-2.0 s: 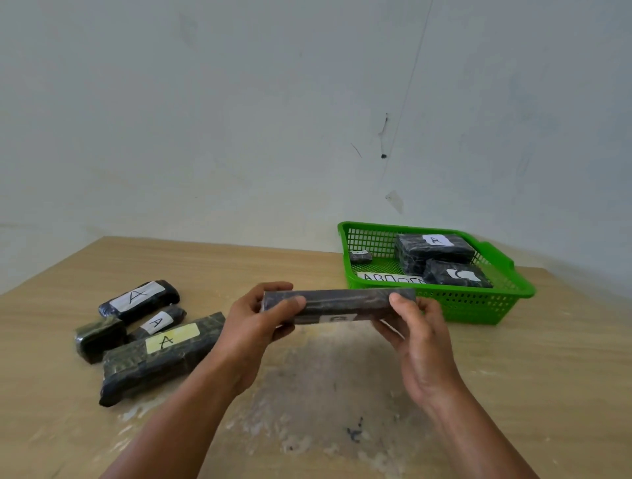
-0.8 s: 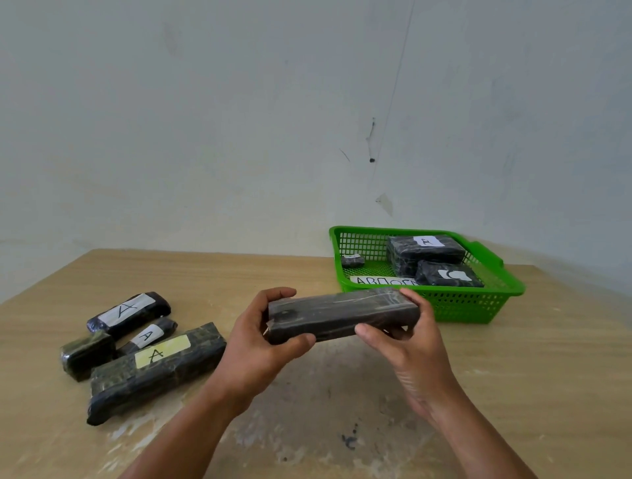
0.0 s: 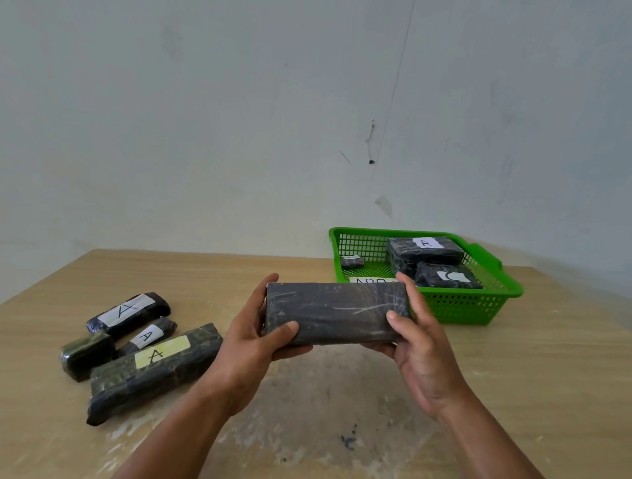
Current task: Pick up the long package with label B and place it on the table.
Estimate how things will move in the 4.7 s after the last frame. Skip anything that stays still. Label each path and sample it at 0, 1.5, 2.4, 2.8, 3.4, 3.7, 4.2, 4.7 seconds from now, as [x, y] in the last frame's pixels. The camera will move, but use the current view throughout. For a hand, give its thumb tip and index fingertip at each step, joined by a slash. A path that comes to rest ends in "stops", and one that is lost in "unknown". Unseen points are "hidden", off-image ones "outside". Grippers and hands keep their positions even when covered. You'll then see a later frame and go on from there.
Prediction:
long black package with white B label: [337, 313] [338, 332] [324, 339] [322, 331] [320, 315] [322, 317] [332, 317] [313, 310]
left hand: [295, 329]/[278, 275] [287, 303]/[289, 300] [311, 318]/[269, 312] [311, 314]/[258, 282] [304, 311]/[269, 297] [310, 317]/[272, 298] [276, 309]/[284, 298] [274, 300]/[261, 270]
right hand: [385, 317]/[393, 272] [355, 324]/[392, 306] [379, 318]/[379, 307] [383, 308]/[381, 287] [380, 319]/[371, 304] [383, 318]/[376, 308] [372, 323]/[382, 312] [348, 333]/[358, 326]

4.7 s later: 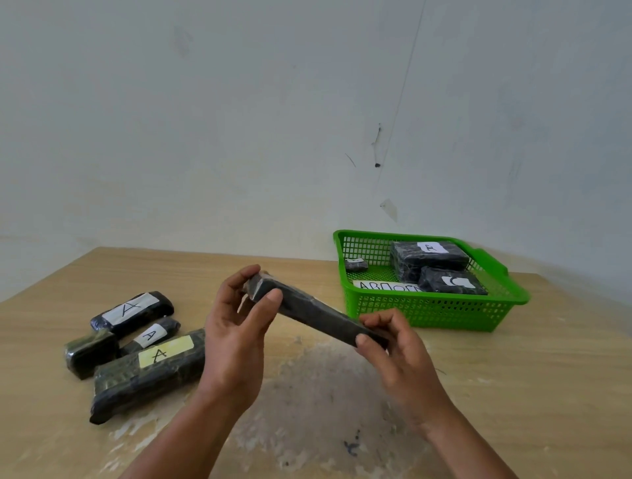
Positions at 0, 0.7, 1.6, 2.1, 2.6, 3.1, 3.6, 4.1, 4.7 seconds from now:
long black package with white B label: [318, 313] [313, 305] [341, 301] [333, 316] [328, 325] [332, 313] [327, 306] [335, 311] [330, 310]
left hand: [280, 302]/[266, 272] [308, 318]/[307, 269] [308, 310]/[324, 282] [317, 322]/[324, 300] [328, 326]/[325, 308] [332, 328]/[321, 300] [281, 291]/[285, 276] [289, 303]/[284, 296] [281, 310]/[275, 296]
right hand: [353, 337]/[363, 330] [318, 366]/[342, 300] [340, 325]/[349, 297] [358, 315]/[341, 299] [339, 333]/[334, 309] [343, 327]/[353, 281] [355, 329]/[364, 295] [371, 322]/[381, 283] [391, 320]/[382, 288]

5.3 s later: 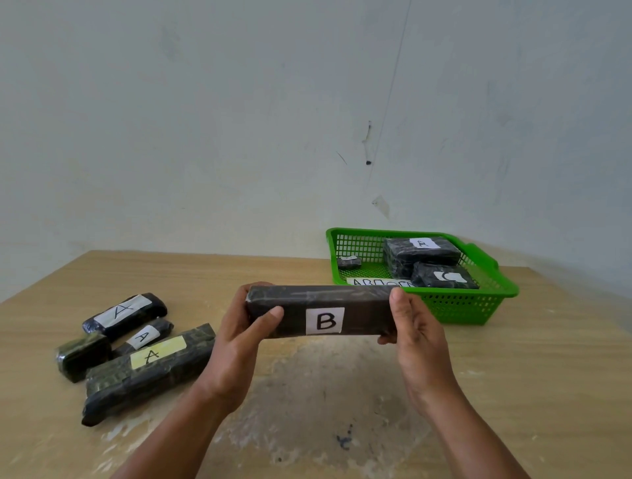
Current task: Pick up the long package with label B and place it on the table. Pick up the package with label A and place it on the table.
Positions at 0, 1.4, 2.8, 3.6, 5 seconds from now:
long black package with white B label: [323, 310] [316, 323] [305, 259] [294, 261] [294, 261]
dark olive package with yellow A label: [151, 372] [151, 372] [151, 372] [151, 372] [331, 337]
left hand: [284, 311]/[281, 296] [309, 354]/[288, 288] [290, 272]/[277, 248] [193, 301]/[189, 285] [309, 332]/[298, 318]
right hand: [395, 289]/[376, 309] [357, 326]/[368, 299] [296, 323]/[296, 306] [272, 326]/[272, 309] [358, 330]/[353, 313]

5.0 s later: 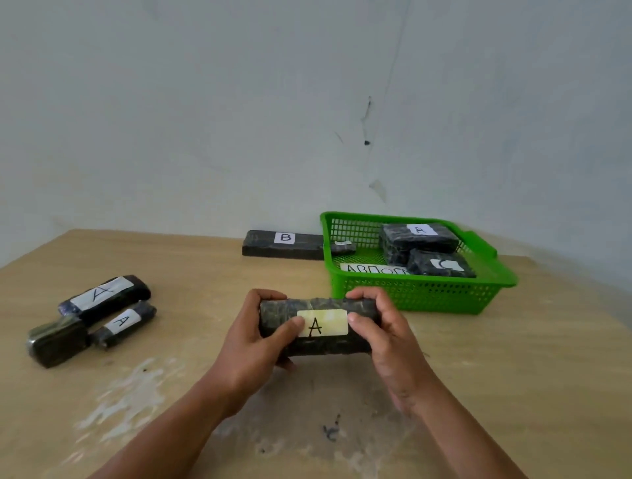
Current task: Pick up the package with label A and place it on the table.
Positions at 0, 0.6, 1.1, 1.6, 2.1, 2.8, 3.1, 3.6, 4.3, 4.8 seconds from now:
dark olive package with yellow A label: [320, 326] [322, 320] [328, 313] [334, 312] [332, 325] [325, 384] [317, 325] [321, 310] [302, 313] [295, 322]
left hand: [298, 320]/[287, 304] [299, 329]/[287, 303] [294, 335]/[293, 301] [296, 332]/[297, 296] [306, 320]/[292, 269] [301, 315]/[318, 304] [301, 303]/[300, 268] [298, 310]/[320, 291] [283, 308]/[293, 288] [250, 276]/[282, 287]
right hand: [349, 319]/[345, 301] [340, 331]/[352, 277] [324, 335]/[368, 272] [316, 335]/[379, 272] [318, 324]/[333, 274] [327, 317]/[309, 299] [322, 307]/[311, 279] [325, 310]/[305, 293] [308, 331]/[299, 290] [288, 338]/[304, 310]

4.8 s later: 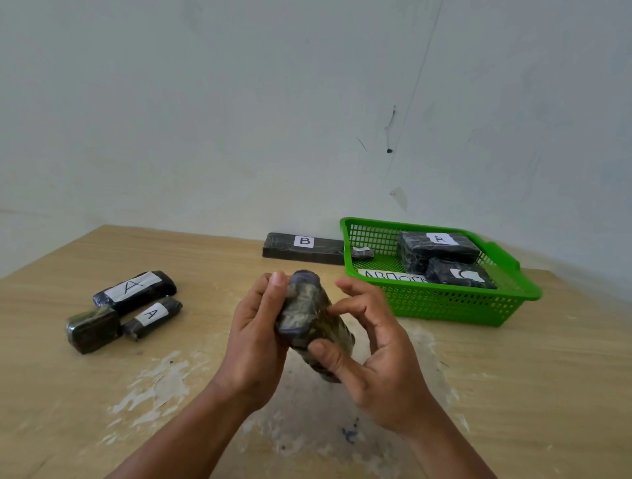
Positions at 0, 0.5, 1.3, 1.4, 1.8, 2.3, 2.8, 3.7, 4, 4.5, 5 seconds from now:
dark olive package with yellow A label: [314, 324] [320, 357] [350, 320] [339, 307] [324, 321] [318, 331] [317, 328] [333, 391] [333, 389] [335, 351] [341, 313]
left hand: [279, 276]/[308, 288] [311, 298]/[329, 280] [337, 323]/[322, 287] [316, 308]/[292, 274] [314, 304]/[294, 276] [290, 290]/[280, 288] [295, 284]/[291, 276] [325, 314]/[335, 312] [329, 319]/[335, 309] [338, 335]/[320, 285] [333, 338]/[323, 296]
right hand: [315, 338]/[329, 311] [354, 312]/[337, 282] [383, 288]/[387, 280] [375, 296]/[392, 294] [339, 332]/[354, 312] [351, 336]/[339, 313] [343, 345]/[343, 323] [344, 318]/[329, 302] [347, 320]/[331, 298] [360, 301]/[359, 284] [380, 298]/[378, 277]

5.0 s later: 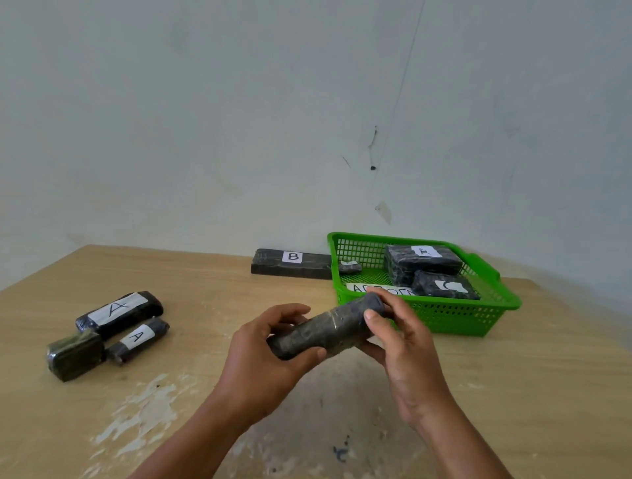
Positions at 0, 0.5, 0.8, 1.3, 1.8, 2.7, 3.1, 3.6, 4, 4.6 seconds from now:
dark olive package with yellow A label: [329, 329] [342, 331] [341, 336] [314, 315] [312, 318] [319, 329] [313, 349] [312, 331] [314, 304] [332, 335]
left hand: [322, 355]/[311, 313] [329, 344]/[320, 324] [323, 378]/[329, 313] [330, 343]/[309, 284] [323, 341]/[311, 293] [318, 345]/[320, 295] [322, 328]/[291, 269] [296, 326]/[259, 307] [324, 339]/[277, 302] [299, 333]/[287, 306]
right hand: [366, 313]/[364, 292] [374, 311]/[377, 290] [366, 324]/[374, 289] [318, 347]/[322, 309] [331, 340]/[322, 298] [342, 328]/[346, 298] [331, 340]/[337, 306] [341, 334]/[347, 318] [335, 330]/[346, 335] [354, 321]/[370, 283]

